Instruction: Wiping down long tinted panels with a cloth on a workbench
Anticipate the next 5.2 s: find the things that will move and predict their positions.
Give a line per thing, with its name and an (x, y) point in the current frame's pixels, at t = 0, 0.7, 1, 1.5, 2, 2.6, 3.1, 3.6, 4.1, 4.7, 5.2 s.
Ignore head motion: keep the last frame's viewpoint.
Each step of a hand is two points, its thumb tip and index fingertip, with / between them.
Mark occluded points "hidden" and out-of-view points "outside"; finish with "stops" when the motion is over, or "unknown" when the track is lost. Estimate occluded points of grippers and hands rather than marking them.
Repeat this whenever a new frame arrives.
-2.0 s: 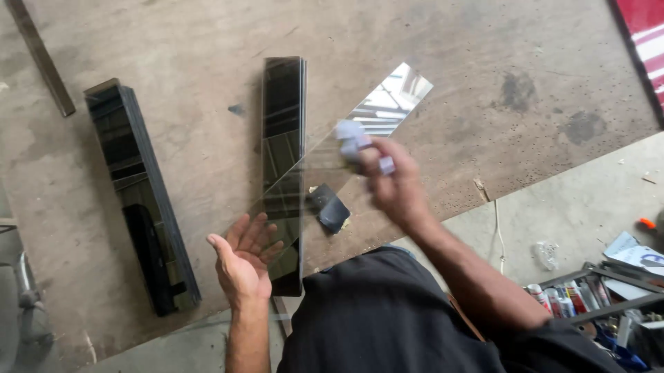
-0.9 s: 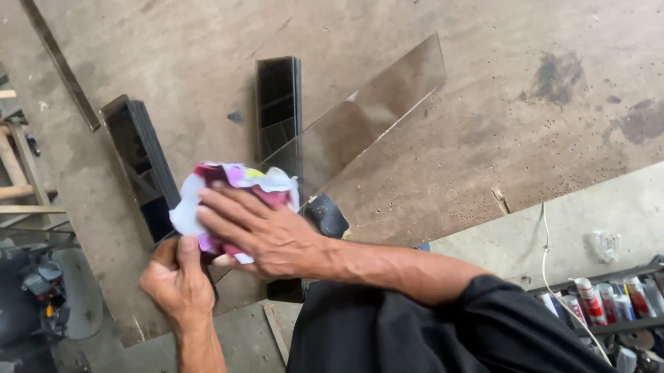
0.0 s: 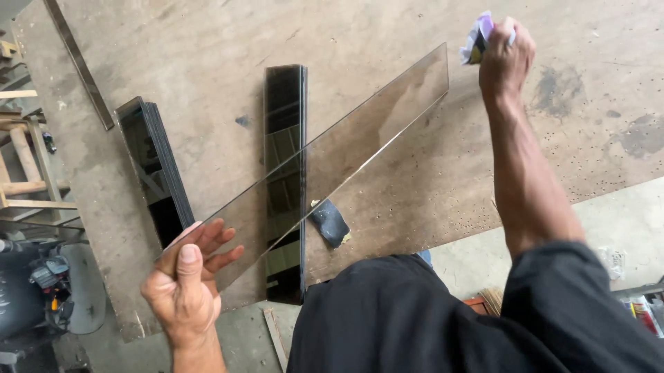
multicolored cloth rag: (478, 39) (302, 244) (295, 147) (412, 64) (380, 63) (350, 144) (325, 184) (420, 87) (302, 199) (488, 111) (304, 187)
long tinted glass panel: (316, 171) (323, 183) (320, 145) (273, 150) (251, 132) (347, 73) (337, 190) (335, 191) (298, 203) (301, 194) (300, 160)
left hand: (187, 250)/(199, 230) (147, 297)/(97, 237) (143, 256)/(112, 234) (98, 212)/(97, 225) (73, 175)/(76, 194) (304, 182)/(307, 192) (272, 243)/(262, 260) (274, 255)/(254, 276) (216, 239)/(216, 261) (243, 246)/(218, 258) (265, 249)/(248, 268)
right hand: (501, 26)/(491, 46) (285, 362)/(246, 358) (249, 258)/(241, 183) (412, 55)/(407, 69) (332, 114)/(332, 75) (331, 122)/(342, 138) (322, 194)/(311, 174) (412, 86)/(406, 76) (302, 217)/(283, 200) (489, 89)/(482, 90) (302, 168)/(304, 180)

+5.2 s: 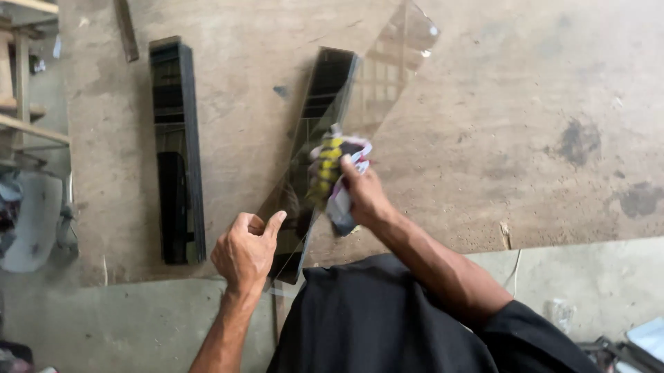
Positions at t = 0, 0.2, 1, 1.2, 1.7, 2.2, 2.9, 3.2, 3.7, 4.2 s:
multicolored cloth rag: (337, 166) (386, 105) (387, 204) (398, 211) (391, 211) (384, 216) (335, 212) (314, 205) (364, 215) (359, 217)
long tinted glass panel: (337, 140) (316, 173) (159, 148) (160, 147) (164, 138) (168, 148) stops
long tinted glass panel: (310, 161) (310, 161) (310, 161) (310, 161) (310, 161) (310, 161) (312, 156) (310, 159) (359, 175) (361, 174)
left hand: (282, 216)/(259, 231) (252, 250)/(231, 268) (150, 212)/(157, 232) (153, 209)/(160, 228) (187, 214)/(139, 211) (200, 227)/(141, 216) (297, 274)/(258, 250) (299, 281)/(253, 256) (307, 288)/(269, 235) (248, 240)/(271, 228)
right hand: (343, 146)/(338, 159) (384, 83)/(383, 89) (390, 190)/(385, 193) (402, 198)/(403, 203) (396, 198)/(397, 205) (384, 199)/(388, 207) (325, 199)/(338, 204) (303, 194)/(309, 199) (356, 201)/(358, 206) (353, 203)/(352, 207)

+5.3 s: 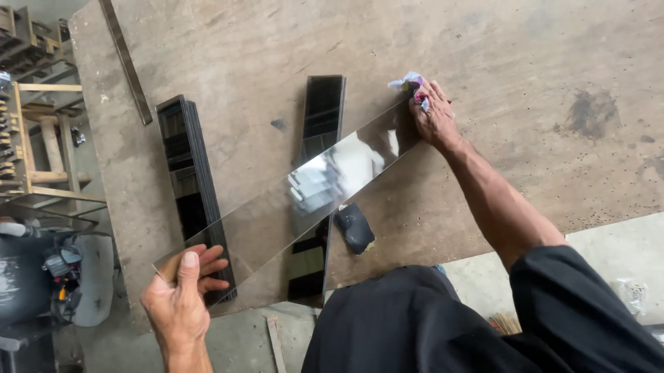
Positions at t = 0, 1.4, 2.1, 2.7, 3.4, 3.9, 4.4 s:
multicolored cloth rag: (414, 90) (482, 119) (512, 60) (372, 110) (232, 144) (393, 77) (371, 118)
long tinted glass panel: (306, 190) (306, 163) (324, 98) (257, 166) (288, 148) (250, 153) (350, 44)
left hand: (190, 252)/(203, 250) (100, 242)/(33, 76) (255, 86)/(202, 88) (110, 195)/(129, 205) (101, 187)/(108, 206) (119, 156)/(111, 165) unknown
right hand: (412, 97)/(408, 81) (521, 110)/(486, 91) (579, 69)/(553, 1) (390, 103)/(374, 102) (228, 189)/(223, 139) (405, 95)/(389, 86) (351, 103)/(358, 98)

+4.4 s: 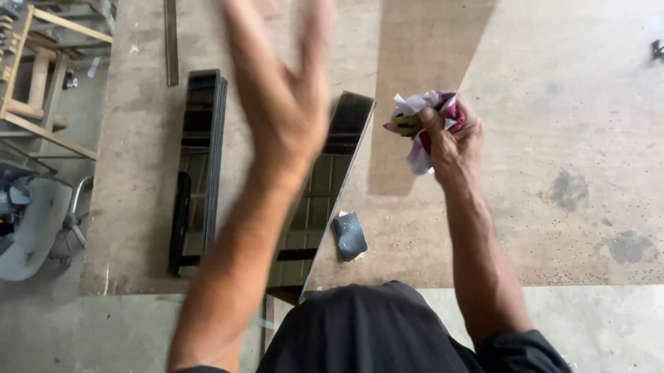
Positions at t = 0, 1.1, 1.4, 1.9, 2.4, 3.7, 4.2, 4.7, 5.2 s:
multicolored cloth rag: (423, 121) (423, 125) (307, 165) (346, 250) (367, 284) (332, 247) (321, 228) (364, 243) (353, 188)
long tinted glass panel: (427, 57) (310, 219) (316, 169) (190, 169) (199, 166) stops
long tinted glass panel: (324, 192) (324, 192) (324, 192) (324, 192) (324, 192) (332, 180) (323, 188) (366, 212) (352, 198)
right hand: (412, 104)/(417, 102) (449, 92)/(440, 102) (336, 133)/(315, 152) (344, 218)/(350, 230) (374, 259)/(373, 263) (322, 226)/(331, 240) (321, 214)/(320, 218) (369, 227)/(369, 234) (348, 211)/(347, 202)

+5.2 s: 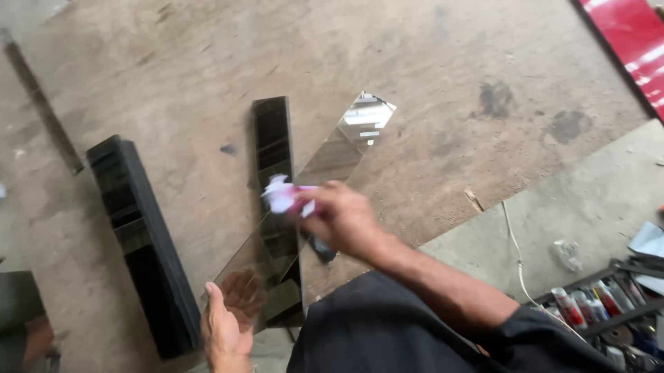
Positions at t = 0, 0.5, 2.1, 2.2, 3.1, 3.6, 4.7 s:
multicolored cloth rag: (290, 199) (324, 130) (394, 113) (404, 108) (367, 133) (249, 206) (417, 154)
long tinted glass panel: (306, 202) (295, 193) (316, 204) (317, 205) (322, 203) (319, 160) (298, 107)
left hand: (207, 285)/(239, 273) (198, 269)/(218, 267) (249, 302)/(262, 281) (248, 300)/(261, 284) (264, 335)/(264, 285) (218, 246)/(202, 245) (204, 47)/outside
right hand: (297, 223)/(292, 215) (331, 133)/(326, 119) (393, 114)/(391, 107) (398, 122)/(395, 112) (363, 144)/(353, 147) (258, 220)/(234, 189) (445, 136)/(423, 125)

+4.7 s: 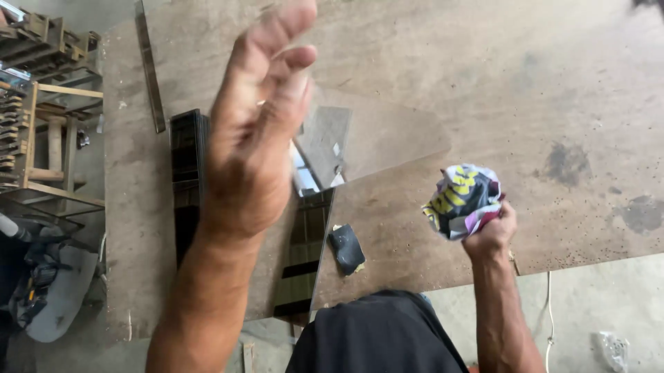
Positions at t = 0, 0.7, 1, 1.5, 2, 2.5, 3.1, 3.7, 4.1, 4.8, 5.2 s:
multicolored cloth rag: (464, 202) (456, 208) (394, 87) (399, 140) (383, 145) (369, 156) (483, 58) (431, 98) (313, 192) (319, 288) (306, 311)
long tinted glass panel: (358, 140) (371, 144) (290, 171) (268, 168) (268, 149) (362, 75) (308, 211) (294, 257) (291, 239) (184, 211) (192, 206)
left hand: (291, 97)/(303, 28) (357, 150)/(344, 145) (248, 168)/(233, 170) (166, 166)/(167, 181) (195, 133)/(169, 115) (330, 147)/(331, 155) (287, 236)/(269, 255) (264, 277)/(251, 295) (259, 270)/(251, 296) (170, 214)/(172, 224) (179, 207)/(180, 216)
right hand: (498, 194)/(479, 175) (496, 190)/(454, 168) (418, 150)/(432, 112) (415, 137)/(410, 144) (388, 152)/(389, 143) (364, 146)/(366, 143) (485, 66)/(498, 46) (416, 90)/(422, 88) (330, 148)/(329, 157) (310, 246)/(304, 249) (306, 278)/(296, 277)

